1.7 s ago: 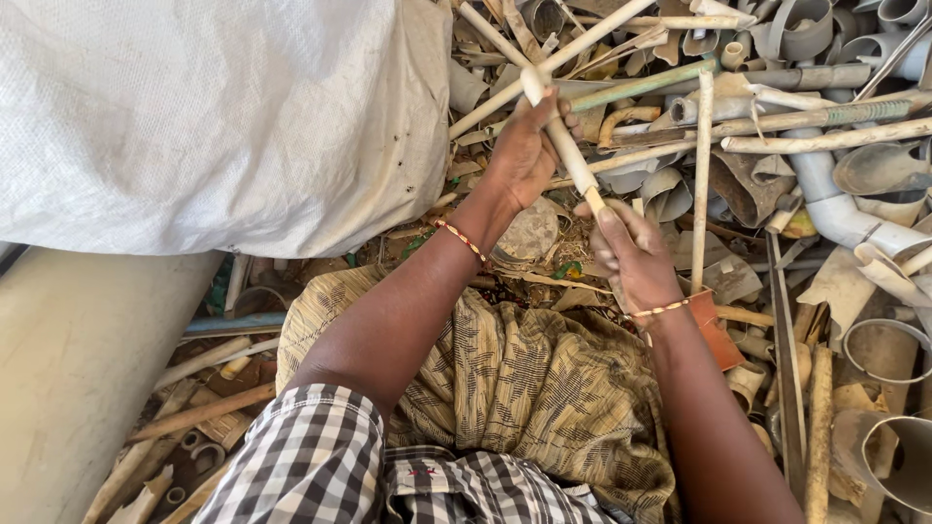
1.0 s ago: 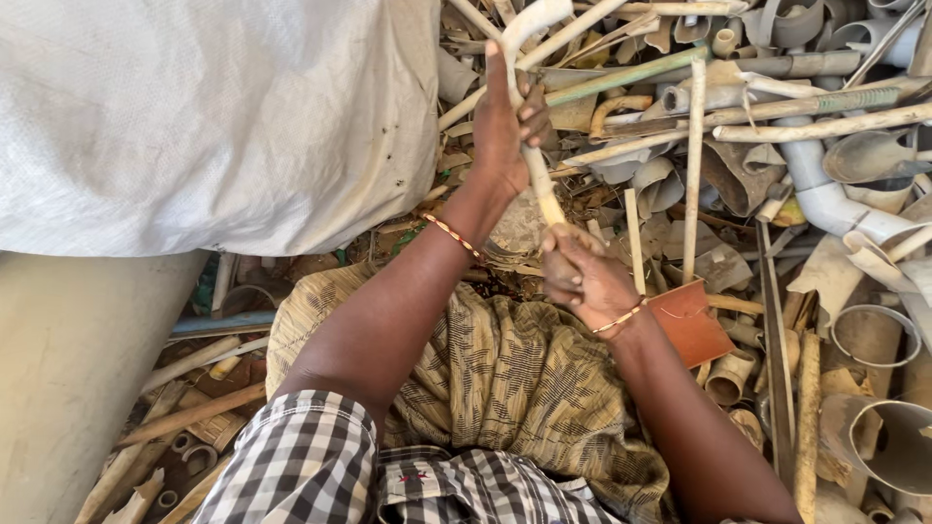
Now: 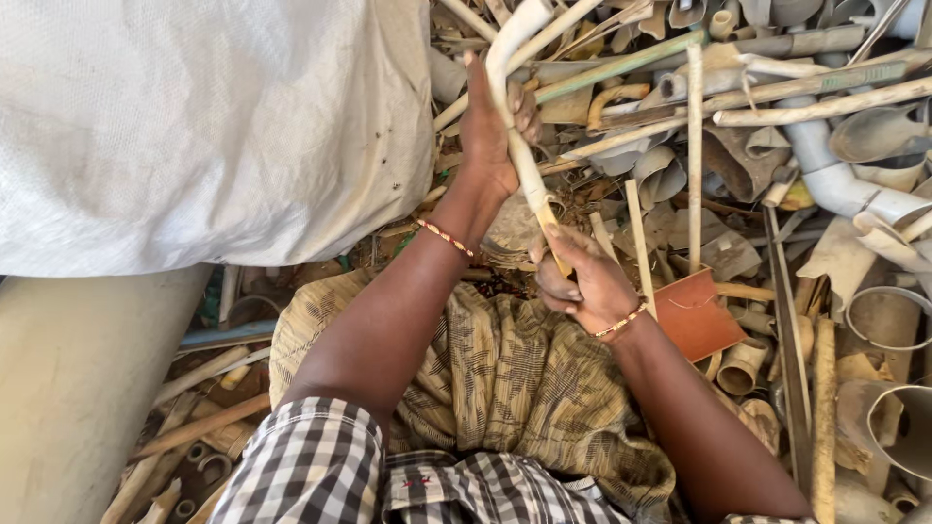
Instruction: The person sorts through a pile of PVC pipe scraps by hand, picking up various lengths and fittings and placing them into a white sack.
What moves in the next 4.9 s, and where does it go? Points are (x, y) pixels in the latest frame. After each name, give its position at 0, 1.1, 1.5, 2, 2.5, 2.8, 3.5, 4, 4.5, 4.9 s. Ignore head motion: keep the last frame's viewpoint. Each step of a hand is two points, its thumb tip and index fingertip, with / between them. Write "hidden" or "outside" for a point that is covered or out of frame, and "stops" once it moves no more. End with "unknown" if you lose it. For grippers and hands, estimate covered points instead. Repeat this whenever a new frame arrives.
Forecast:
bent white PVC pipe: (502, 90) (504, 80) (585, 128) (580, 160) (550, 109) (527, 89) (534, 99) (525, 100) (534, 106) (535, 103)
pointed wooden stick: (552, 233) (630, 147) (618, 129) (677, 130) (587, 167) (616, 173) (563, 224) (552, 239) (558, 213) (540, 210)
left hand: (471, 52)/(517, 95) (483, 45)/(502, 64) (550, 165)/(563, 136) (559, 139)/(575, 139) (539, 92)/(557, 107) (515, 64)/(548, 89) (529, 81)/(536, 105) (516, 95)/(525, 95) (526, 95)/(536, 91) (530, 97)/(537, 100)
right hand: (560, 225)/(544, 255) (623, 203)/(623, 195) (641, 180)/(642, 174) (636, 172)/(638, 156) (567, 204)/(594, 171) (657, 202)/(652, 187) (599, 245)/(589, 239) (570, 250)/(545, 230) (583, 237)/(558, 225) (557, 243)/(546, 230)

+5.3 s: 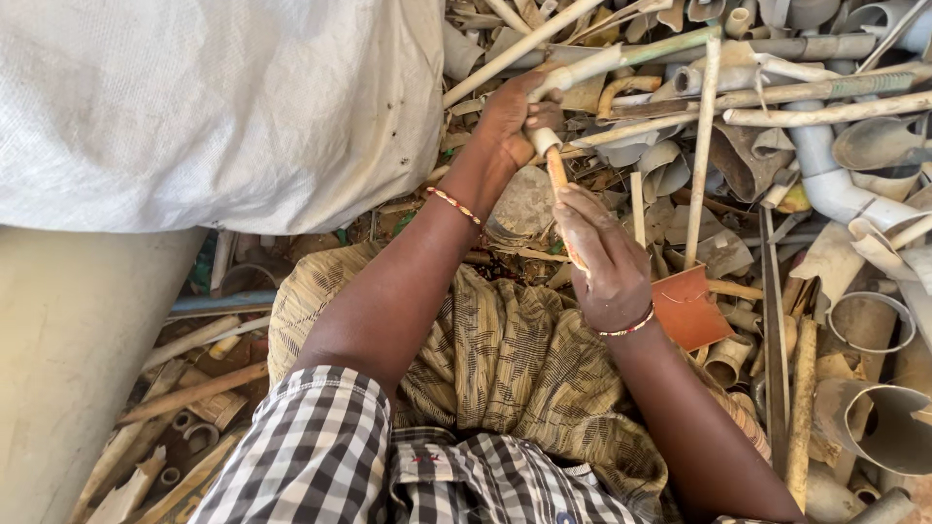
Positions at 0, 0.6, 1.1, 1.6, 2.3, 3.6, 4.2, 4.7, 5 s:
bent white PVC pipe: (553, 84) (560, 89) (543, 96) (533, 75) (535, 86) (554, 95) (556, 100) (552, 95) (583, 108)
pointed wooden stick: (562, 189) (572, 194) (575, 199) (598, 202) (572, 171) (582, 193) (581, 187) (589, 198) (580, 221)
left hand: (540, 75)/(557, 69) (548, 71)/(563, 86) (534, 81)/(549, 83) (520, 63)/(534, 55) (526, 71)/(538, 57) (546, 75)/(568, 70) (549, 90)/(568, 90) (580, 103)/(566, 113) (609, 110)/(606, 117)
right hand: (563, 228)/(565, 220) (572, 220)/(575, 218) (596, 223)/(585, 204) (605, 202)/(606, 192) (603, 218)/(596, 167) (596, 220)/(604, 230) (588, 216)/(600, 216) (609, 220)/(613, 222) (583, 223)/(572, 237)

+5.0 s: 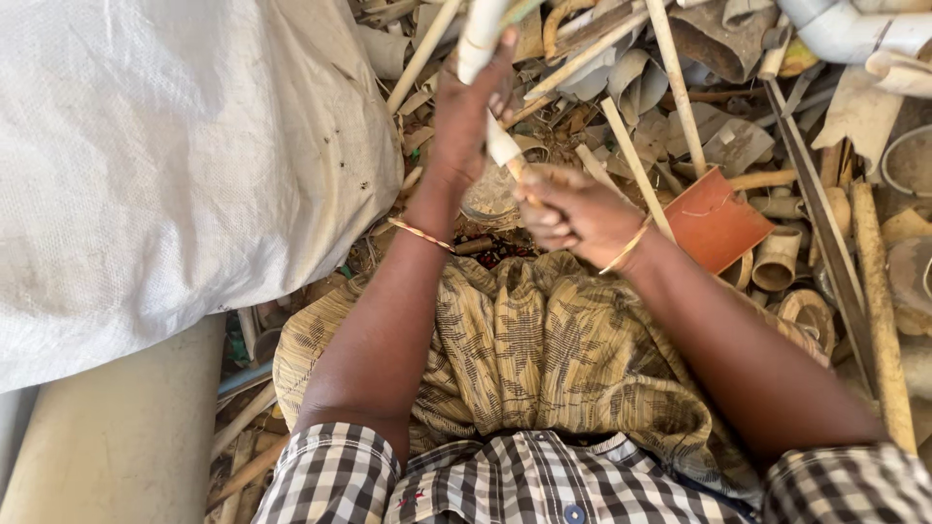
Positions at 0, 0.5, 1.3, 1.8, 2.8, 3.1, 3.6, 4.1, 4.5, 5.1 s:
bent white PVC pipe: (478, 58) (421, 73) (402, 13) (516, 99) (480, 40) (498, 31) (496, 27) (510, 31) (539, 43) (400, 81)
pointed wooden stick: (521, 176) (518, 184) (583, 88) (612, 82) (535, 150) (528, 150) (537, 150) (674, 29) (622, 74) (527, 146)
left hand: (503, 49)/(507, 57) (456, 29)/(477, 46) (439, 24)/(413, 8) (497, 141)/(478, 122) (467, 47)/(488, 71) (484, 46)/(480, 50) (479, 40)/(485, 52) (496, 63)/(486, 44) (503, 53)/(481, 27) (405, 61)/(414, 69)
right hand: (525, 178)/(521, 195) (512, 176)/(503, 174) (607, 115)/(608, 122) (639, 111)/(650, 123) (559, 174)/(561, 156) (529, 156)/(536, 172) (529, 156)/(527, 171) (662, 72)/(665, 69) (591, 120)/(608, 119) (554, 184)/(538, 154)

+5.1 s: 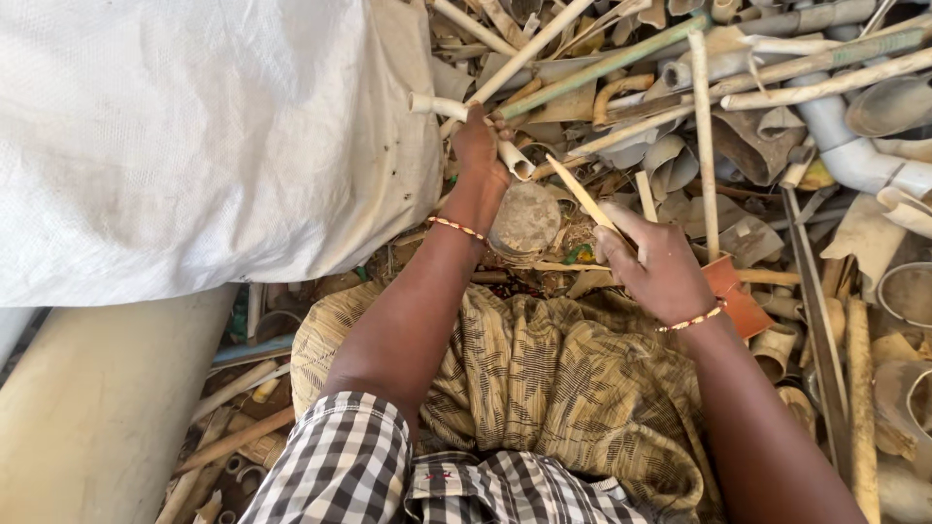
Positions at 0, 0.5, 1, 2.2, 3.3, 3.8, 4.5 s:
bent white PVC pipe: (466, 116) (462, 103) (480, 103) (559, 109) hidden hidden hidden
pointed wooden stick: (582, 196) (541, 209) (546, 210) (613, 160) (701, 213) (665, 170) (652, 262)
left hand: (475, 101)/(481, 109) (483, 90)/(490, 88) (485, 82)/(493, 79) (588, 88)/(588, 60) (485, 139)/(491, 112) (540, 201)/(544, 195) (525, 181)/(523, 179)
right hand: (602, 235)/(590, 206) (562, 239)/(564, 238) (555, 236)/(557, 222) (613, 202)/(620, 199) (713, 239)/(728, 228) (659, 227)/(693, 220) (663, 281)/(669, 263)

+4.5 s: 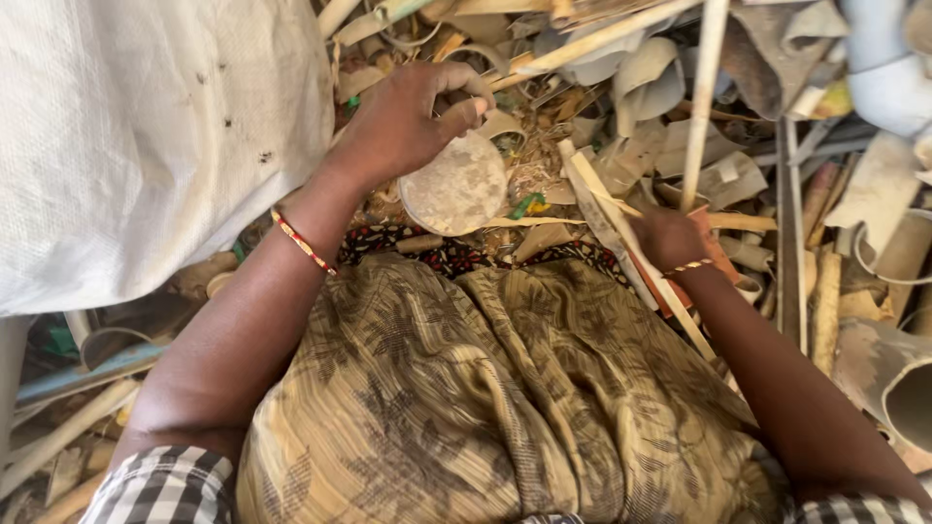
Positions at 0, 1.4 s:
pointed wooden stick: (617, 202) (813, 135)
left hand: (486, 110)/(481, 105) (462, 150)/(444, 104)
right hand: (628, 226)/(635, 204) (812, 164)/(821, 155)

